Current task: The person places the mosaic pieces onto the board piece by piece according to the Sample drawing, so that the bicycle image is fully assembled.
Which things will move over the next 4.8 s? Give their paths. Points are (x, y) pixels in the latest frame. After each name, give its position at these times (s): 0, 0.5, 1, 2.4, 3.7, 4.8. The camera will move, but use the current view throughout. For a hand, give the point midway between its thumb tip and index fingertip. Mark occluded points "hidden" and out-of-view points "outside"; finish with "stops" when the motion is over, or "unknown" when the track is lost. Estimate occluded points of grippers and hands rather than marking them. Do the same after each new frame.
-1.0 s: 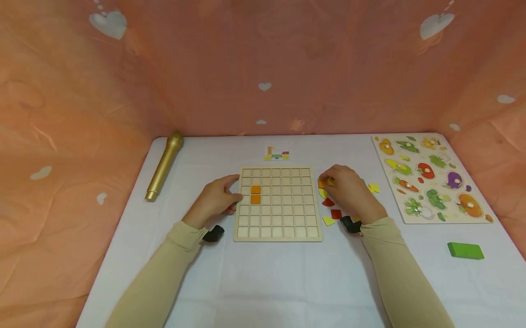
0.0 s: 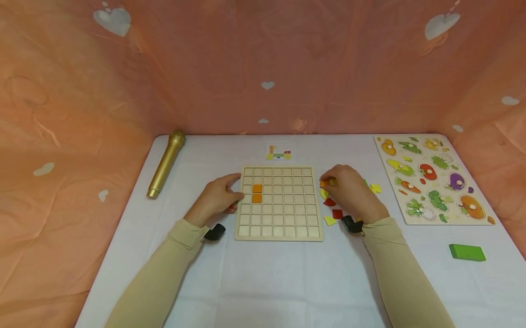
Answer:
orange square tile: (323, 184) (317, 185) (274, 198) (255, 209) stops
right hand: (320, 185) (314, 186) (270, 199) (251, 210) (319, 180) (329, 182)

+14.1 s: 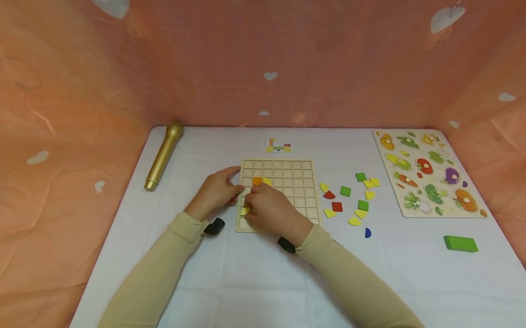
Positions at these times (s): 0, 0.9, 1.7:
right hand: (245, 212) (246, 212) (312, 189)

